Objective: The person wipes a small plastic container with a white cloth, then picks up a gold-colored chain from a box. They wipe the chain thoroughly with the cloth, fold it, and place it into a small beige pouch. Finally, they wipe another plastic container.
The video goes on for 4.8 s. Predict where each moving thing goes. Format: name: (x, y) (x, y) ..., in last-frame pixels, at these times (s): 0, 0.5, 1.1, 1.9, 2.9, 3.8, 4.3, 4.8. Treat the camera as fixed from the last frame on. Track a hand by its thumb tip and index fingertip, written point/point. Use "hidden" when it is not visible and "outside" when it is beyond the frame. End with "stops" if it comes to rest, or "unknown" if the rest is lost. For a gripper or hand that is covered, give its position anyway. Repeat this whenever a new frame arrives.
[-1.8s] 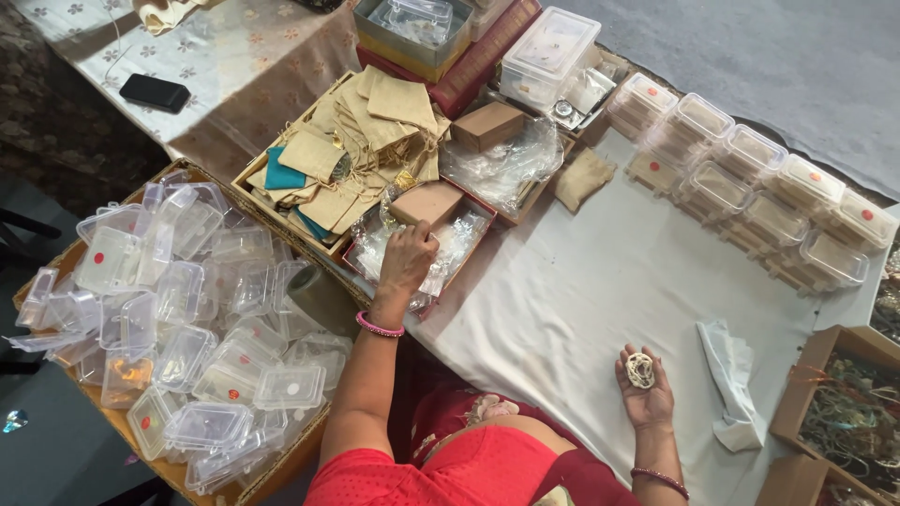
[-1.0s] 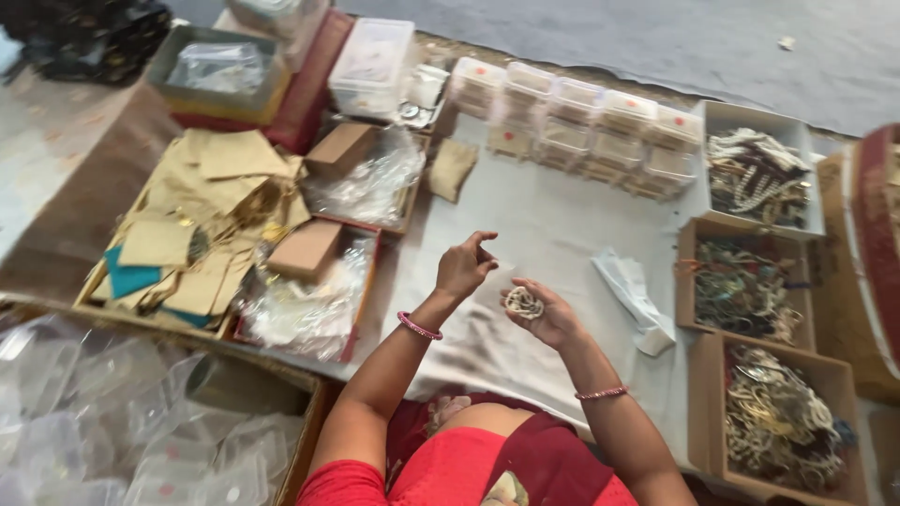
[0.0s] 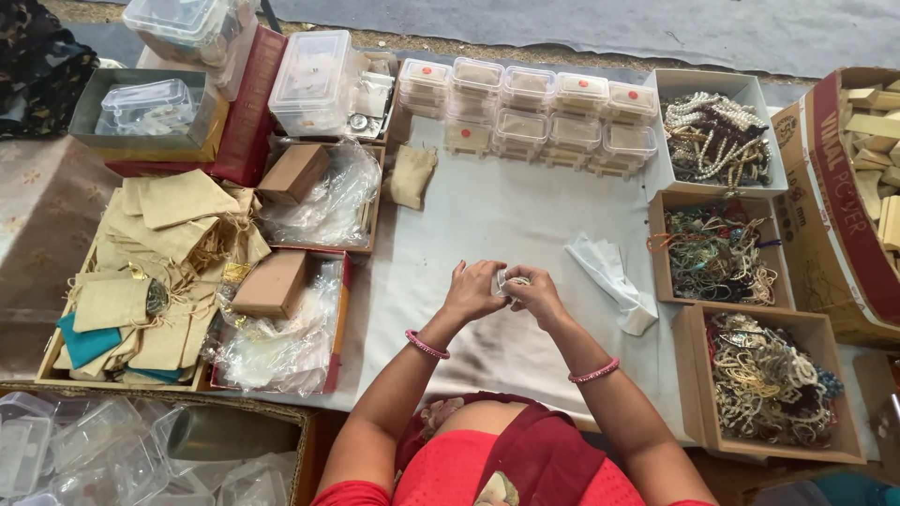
coiled cream bead chain: (517, 284) (534, 260) (511, 274) (505, 280) stops
left hand: (506, 299)/(502, 266) (505, 290)/(498, 261) (523, 296)/(502, 267) (506, 287)/(498, 277) (502, 286)/(501, 273) (520, 306)/(503, 263) (514, 294)/(513, 277) (520, 293)/(517, 283)
right hand: (505, 283)/(503, 282) (519, 258)/(520, 252) (501, 282)/(505, 272) (507, 278)/(503, 269) (503, 278)/(505, 269) (510, 285)/(508, 279) (511, 283)/(511, 265) (518, 280)/(515, 277)

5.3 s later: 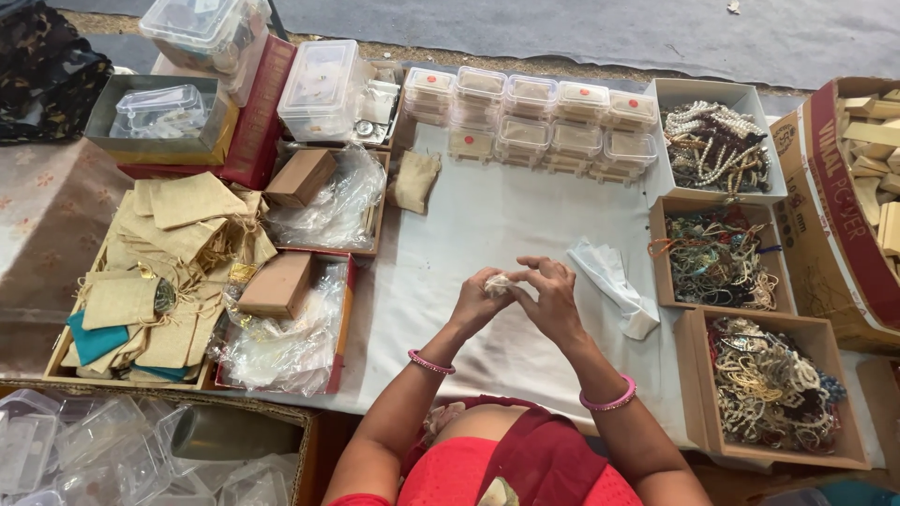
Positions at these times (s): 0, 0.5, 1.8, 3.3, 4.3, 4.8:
coiled cream bead chain: (498, 285) (504, 293) (504, 300) (535, 291) (538, 292) (532, 298)
small clear plastic bag: (498, 285) (506, 290) (507, 295) (536, 290) (539, 291) (533, 298)
left hand: (518, 292)/(514, 280) (505, 275)/(520, 272) (505, 276)/(522, 272) (434, 265)/(438, 259) (127, 268)/(121, 273) (186, 234)/(175, 228)
right hand: (511, 289)/(512, 277) (518, 285)/(521, 279) (518, 293)/(524, 286) (542, 294)/(546, 286) (550, 289)/(553, 283) (547, 296)/(549, 291)

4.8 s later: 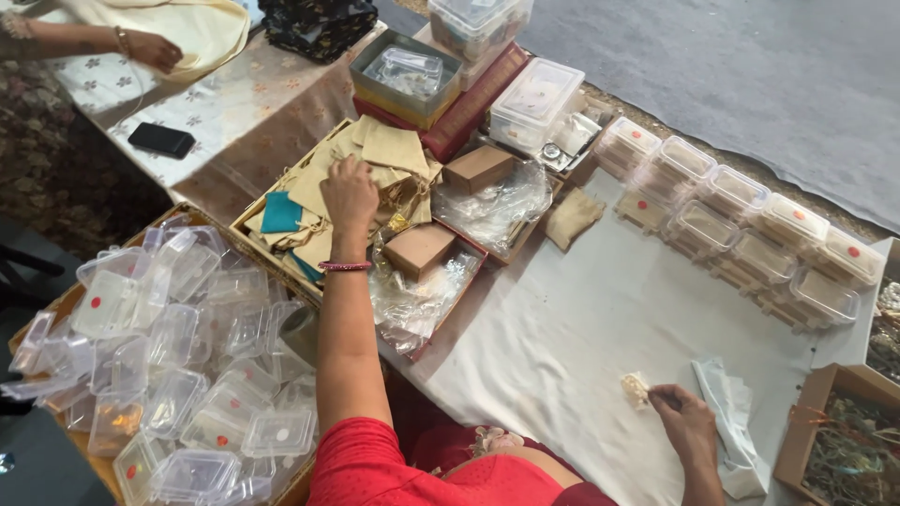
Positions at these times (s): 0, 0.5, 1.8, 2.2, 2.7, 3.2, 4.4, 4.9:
coiled cream bead chain: (634, 388) (633, 390) (625, 416) (613, 396) hidden hidden hidden hidden
small clear plastic bag: (636, 388) (634, 390) (627, 419) (615, 399) hidden hidden hidden hidden
beige drawstring pouch: (395, 148) (396, 149) (560, 351) (576, 355) (606, 363) (653, 377) (608, 360) (611, 357)
white wiping cloth: (728, 422) (728, 422) (728, 422) (728, 422) (728, 422) (728, 422) (649, 329) (623, 377)
left hand: (371, 178)/(365, 169) (399, 170)/(398, 176) (583, 390)/(585, 379) (603, 378)/(602, 372) (636, 405)/(647, 393) (640, 383)/(644, 359) (587, 366)/(588, 344) (577, 363)/(581, 342)
right hand: (653, 396)/(656, 390) (649, 398)/(651, 392) (635, 438)/(642, 412) (617, 415)/(628, 393) (624, 409)/(630, 400) (674, 372)/(666, 374) (654, 373)/(649, 352) (614, 410)/(604, 388)

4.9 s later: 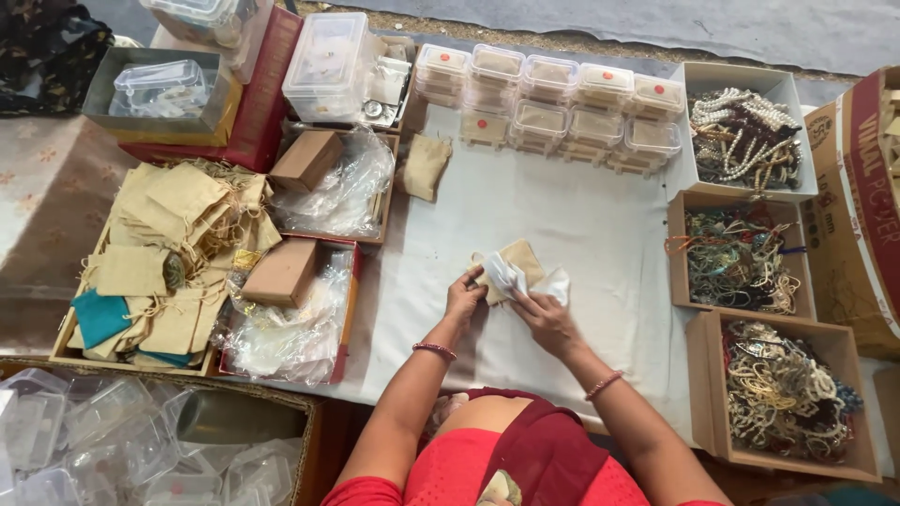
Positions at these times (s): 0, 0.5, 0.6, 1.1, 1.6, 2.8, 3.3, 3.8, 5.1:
white wiping cloth: (526, 280) (502, 267) (503, 261) (501, 264) (580, 269) (509, 248) (520, 232) (560, 240) (589, 246)
left hand: (488, 287)/(484, 266) (488, 284)/(486, 271) (487, 286)/(484, 270) (487, 285)/(486, 272) (485, 252)/(477, 237) (500, 311)/(489, 280) (498, 310)/(487, 278) (499, 311)/(490, 280) (485, 282)/(488, 278)
right hand: (529, 312)/(513, 298) (502, 296)/(481, 275) (506, 286)/(492, 264) (497, 297)/(486, 272) (580, 297)/(567, 273) (513, 275)/(496, 258) (528, 258)/(515, 240) (563, 265)/(550, 245) (544, 297)/(545, 295)

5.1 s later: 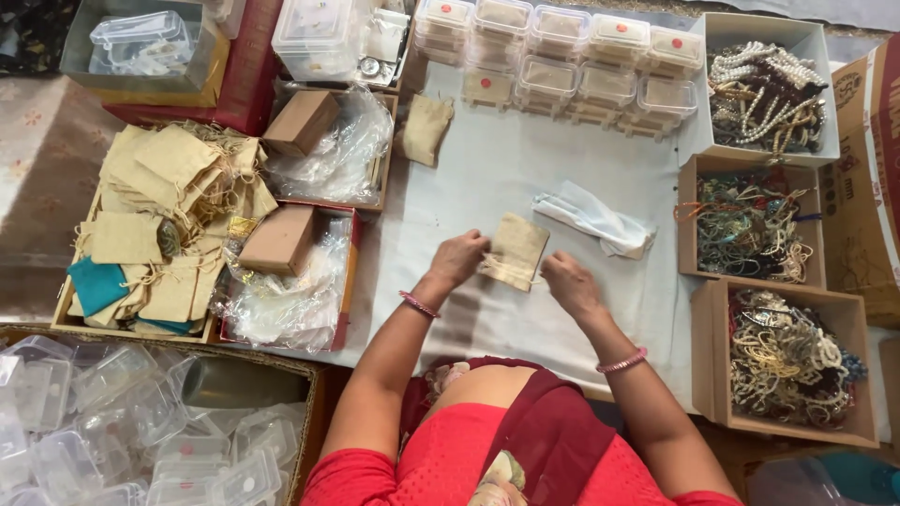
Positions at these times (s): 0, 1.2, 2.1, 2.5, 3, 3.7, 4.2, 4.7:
beige drawstring pouch: (515, 250) (518, 244) (518, 243) (517, 240) (514, 258) (517, 269) (523, 274) (502, 291)
left hand: (483, 253)/(486, 249) (501, 270)/(502, 263) (495, 262)/(492, 255) (500, 274)/(500, 263) (508, 281)/(505, 276) (504, 263)/(501, 251) (511, 276)/(513, 265) (502, 278)/(494, 265)
right hand: (544, 270)/(545, 268) (513, 272)/(511, 254) (512, 288)/(516, 267) (514, 284)/(516, 258) (529, 274)/(528, 274) (525, 260)/(529, 255) (527, 273)/(528, 259) (508, 284)/(518, 281)

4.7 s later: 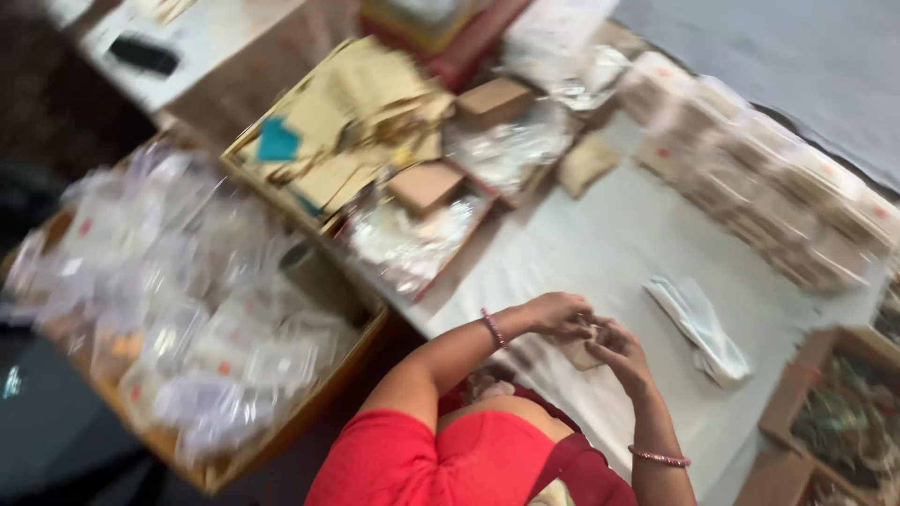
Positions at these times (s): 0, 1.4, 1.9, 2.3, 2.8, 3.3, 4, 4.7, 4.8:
beige drawstring pouch: (584, 347) (606, 294) (624, 320) (694, 384) (695, 396) stops
white wiping cloth: (696, 329) (696, 329) (696, 329) (696, 329) (696, 329) (696, 329) (615, 290) (622, 302) (622, 300)
small clear plastic container with red dot: hidden (293, 350) (451, 261) (597, 288) (598, 317) (595, 308) (587, 300) (596, 311) (597, 311)
left hand: (587, 336)/(585, 321) (296, 382)/(287, 328) (453, 291)/(456, 246) (600, 307)/(600, 275) (577, 339)/(612, 298) (576, 330)/(597, 283) (562, 315)/(584, 267) (569, 318)/(594, 267) (567, 326)/(596, 268)
right hand: (590, 345)/(600, 348) (620, 303)/(618, 294) (632, 330)/(628, 319) (696, 393)/(720, 391) (650, 374)/(657, 368) (624, 330)/(637, 318) (570, 316)/(572, 302) (574, 333)/(584, 300) (576, 331)/(585, 300)

